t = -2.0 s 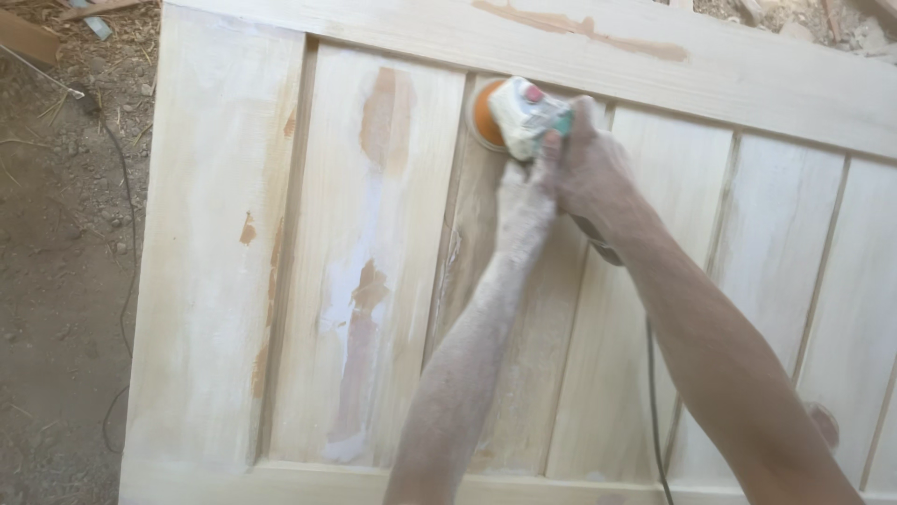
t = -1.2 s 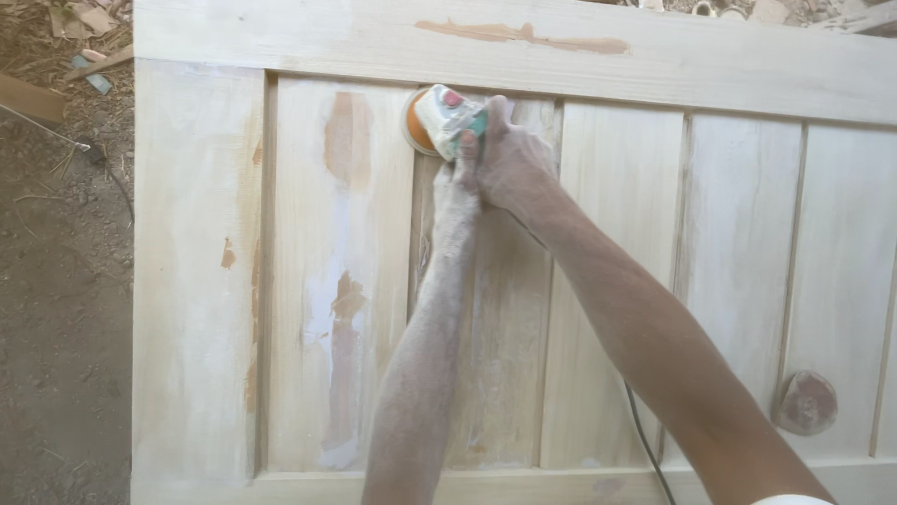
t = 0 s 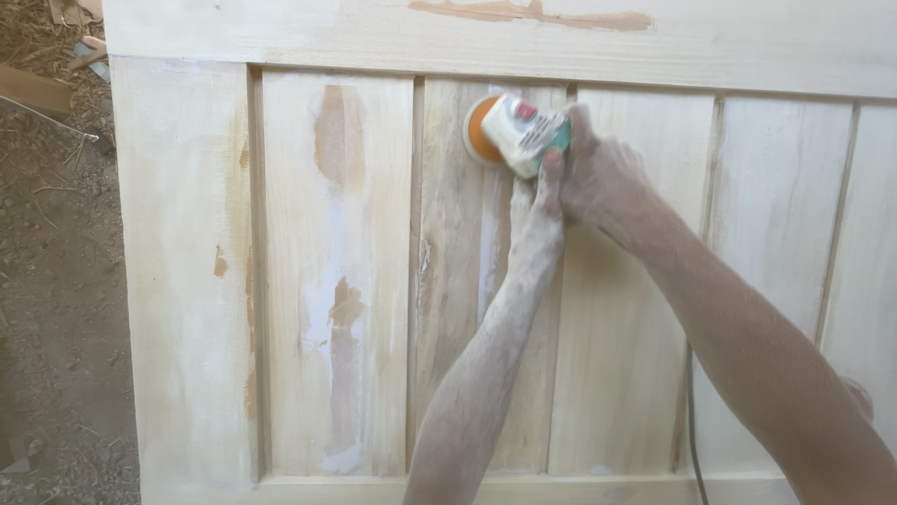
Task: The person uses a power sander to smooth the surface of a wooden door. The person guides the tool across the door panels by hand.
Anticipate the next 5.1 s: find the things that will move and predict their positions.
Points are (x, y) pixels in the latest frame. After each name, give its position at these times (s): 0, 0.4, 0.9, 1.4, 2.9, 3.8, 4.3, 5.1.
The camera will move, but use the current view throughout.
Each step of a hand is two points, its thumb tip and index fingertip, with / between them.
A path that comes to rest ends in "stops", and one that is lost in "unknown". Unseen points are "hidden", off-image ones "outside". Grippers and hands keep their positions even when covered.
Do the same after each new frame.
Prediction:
green and white power sander with orange disc: (533, 142) (513, 151) (563, 113) (540, 265) (524, 118) (580, 134) (565, 163) (567, 121)
left hand: (556, 159)/(535, 153) (532, 172)/(514, 159) (582, 128)/(554, 125) (564, 288)/(550, 258) (545, 133)/(525, 132) (603, 153)/(578, 150) (589, 171)/(560, 162) (591, 131)/(567, 131)
right hand: (547, 151)/(573, 130) (532, 176)/(551, 142) (571, 148)/(601, 101) (547, 280)/(561, 237) (543, 141)/(565, 105) (585, 172)/(615, 130) (573, 182)/(599, 146) (574, 154)/(606, 113)

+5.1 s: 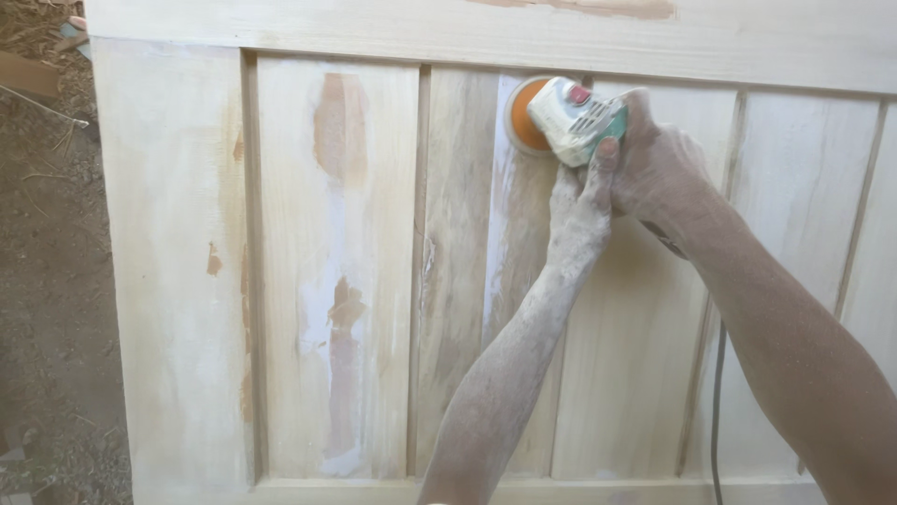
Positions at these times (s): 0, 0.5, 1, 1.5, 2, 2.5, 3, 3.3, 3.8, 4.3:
green and white power sander with orange disc: (586, 126) (590, 132) (553, 264) (583, 133) (584, 163) (578, 121) (510, 126) (549, 131) (588, 237) (578, 171)
left hand: (613, 144)/(585, 134) (614, 162)/(593, 149) (583, 290)/(564, 252) (606, 153)/(585, 141) (599, 184)/(579, 177) (597, 142)/(573, 134) (524, 154)/(528, 146) (566, 161)/(550, 141) (610, 271)/(592, 249) (603, 202)/(584, 184)
right hand: (592, 162)/(629, 118) (596, 182)/(634, 132) (555, 278)/(576, 239) (587, 176)/(629, 123) (575, 198)/(625, 160) (564, 161)/(620, 117) (513, 142)/(568, 94) (558, 137)/(596, 113) (590, 258)/(618, 224) (578, 201)/(614, 163)

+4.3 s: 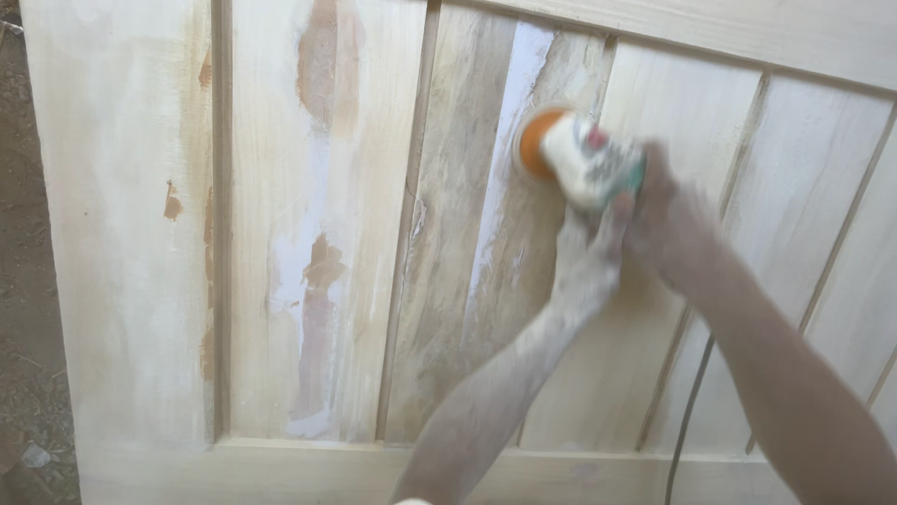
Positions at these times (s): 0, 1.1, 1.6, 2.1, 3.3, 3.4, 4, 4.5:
green and white power sander with orange disc: (600, 168) (547, 321) (546, 315) (539, 351) (532, 373) (533, 368) (542, 372) (530, 392)
left hand: (629, 205)/(600, 182) (581, 358)/(585, 346) (572, 358)/(561, 320) (561, 397)/(563, 373) (549, 413)/(535, 366) (551, 407)/(538, 359) (555, 417)/(542, 369) (549, 442)/(536, 390)
right hand: (596, 201)/(638, 164) (564, 348)/(576, 293) (551, 341)/(578, 297) (554, 381)/(574, 330) (530, 393)/(557, 355) (530, 392)/(559, 349) (541, 384)/(569, 351) (535, 418)/(561, 380)

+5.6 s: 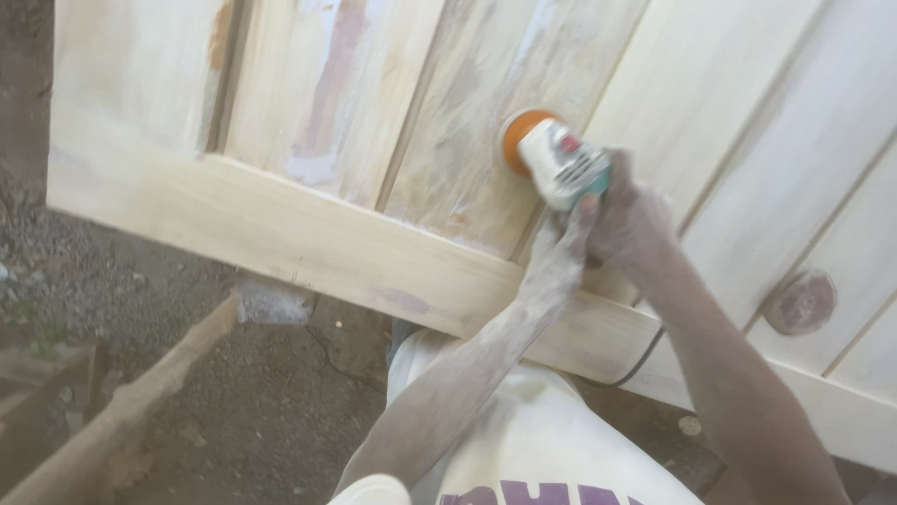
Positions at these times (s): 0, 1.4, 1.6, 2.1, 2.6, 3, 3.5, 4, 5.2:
green and white power sander with orange disc: (572, 171) (544, 254) (542, 257) (546, 194) (658, 70) (522, 157) (423, 178) (348, 139) (349, 127)
left hand: (591, 205)/(572, 192) (566, 287)/(561, 298) (560, 292)/(555, 290) (538, 253)/(539, 261) (522, 238)/(483, 146) (485, 243)/(461, 220) (432, 212)/(448, 205) (358, 165)/(383, 158) (357, 148)/(389, 155)
right hand: (578, 186)/(608, 161) (539, 283)/(574, 234) (539, 284)/(570, 239) (550, 233)/(587, 180) (610, 58)/outside (533, 200)/(565, 137) (428, 213)/(450, 155) (371, 177)/(384, 117) (360, 166)/(367, 98)

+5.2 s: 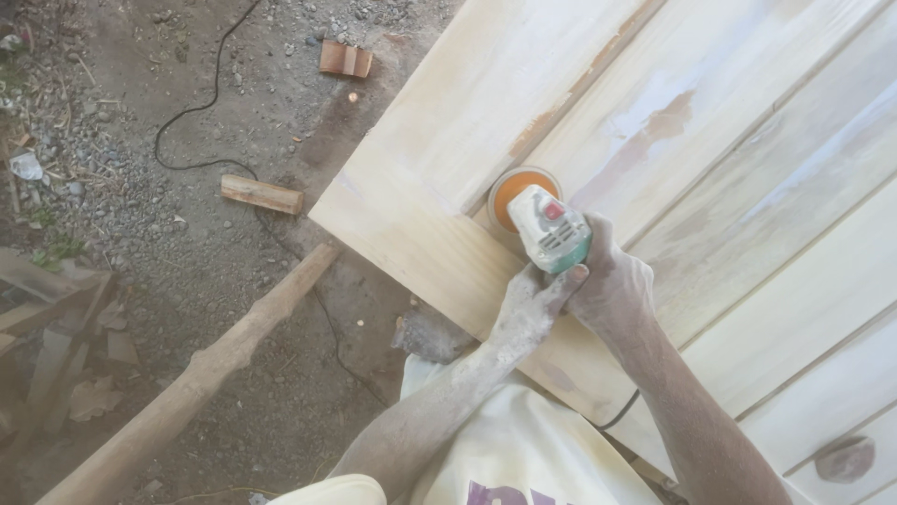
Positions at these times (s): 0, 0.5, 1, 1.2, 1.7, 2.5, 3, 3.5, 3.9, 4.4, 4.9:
green and white power sander with orange disc: (554, 236) (565, 217) (540, 253) (572, 224) (581, 220) (557, 223) (598, 177) (635, 136) (657, 111) (698, 75) (732, 44)
left hand: (580, 273)/(565, 261) (598, 254)/(579, 223) (576, 282)/(568, 256) (596, 265)/(580, 243) (596, 265)/(586, 250) (588, 255)/(579, 240) (628, 203)/(612, 197) (669, 158)/(641, 160) (696, 127)/(657, 135) (733, 96)/(684, 111) (770, 65)/(706, 103)
right hand: (552, 272)/(584, 221) (567, 248)/(602, 204) (548, 266)/(579, 225) (568, 251)/(602, 207) (561, 253)/(605, 208) (562, 248)/(593, 202) (592, 204)/(635, 160) (623, 167)/(670, 130) (639, 146)/(695, 110) (660, 117)/(731, 79) (687, 85)/(762, 52)

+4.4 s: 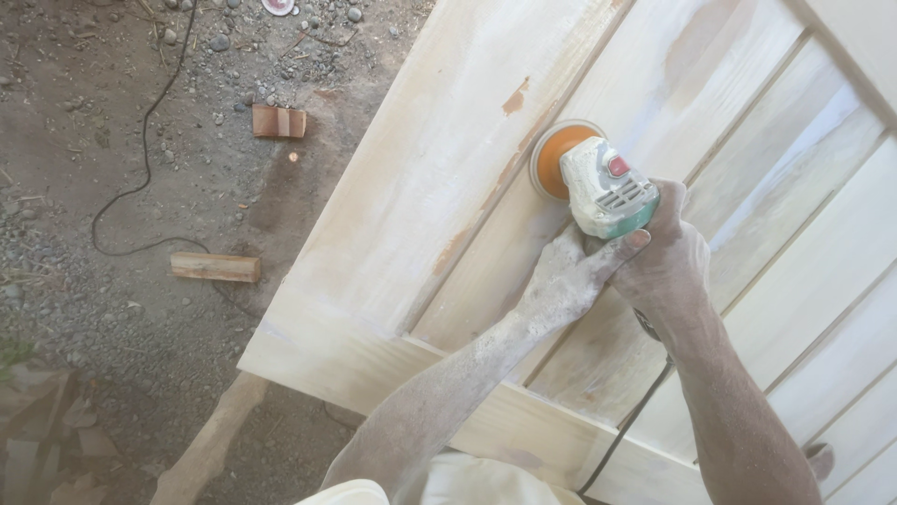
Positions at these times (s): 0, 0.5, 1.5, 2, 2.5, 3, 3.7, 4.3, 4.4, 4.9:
green and white power sander with orange disc: (612, 195) (638, 163) (673, 109) (689, 78) (703, 42) (708, 31) (710, 89) (692, 148) (690, 159) (742, 83)
left hand: (643, 242)/(607, 214) (673, 207)/(626, 205) (708, 139)/(653, 158) (729, 106)/(670, 139) (742, 66)/(678, 115) (747, 56)/(678, 98) (760, 120)/(703, 134) (740, 181)/(681, 175) (732, 195)/(673, 191) (796, 105)/(723, 117)
right hand: (584, 234)/(643, 195) (604, 202)/(667, 167) (641, 148)/(707, 114) (659, 125)/(728, 86) (674, 91)/(750, 51) (685, 80)/(756, 43) (687, 137)/(754, 109) (672, 190)/(735, 148) (669, 200)/(730, 159) (712, 122)/(781, 94)

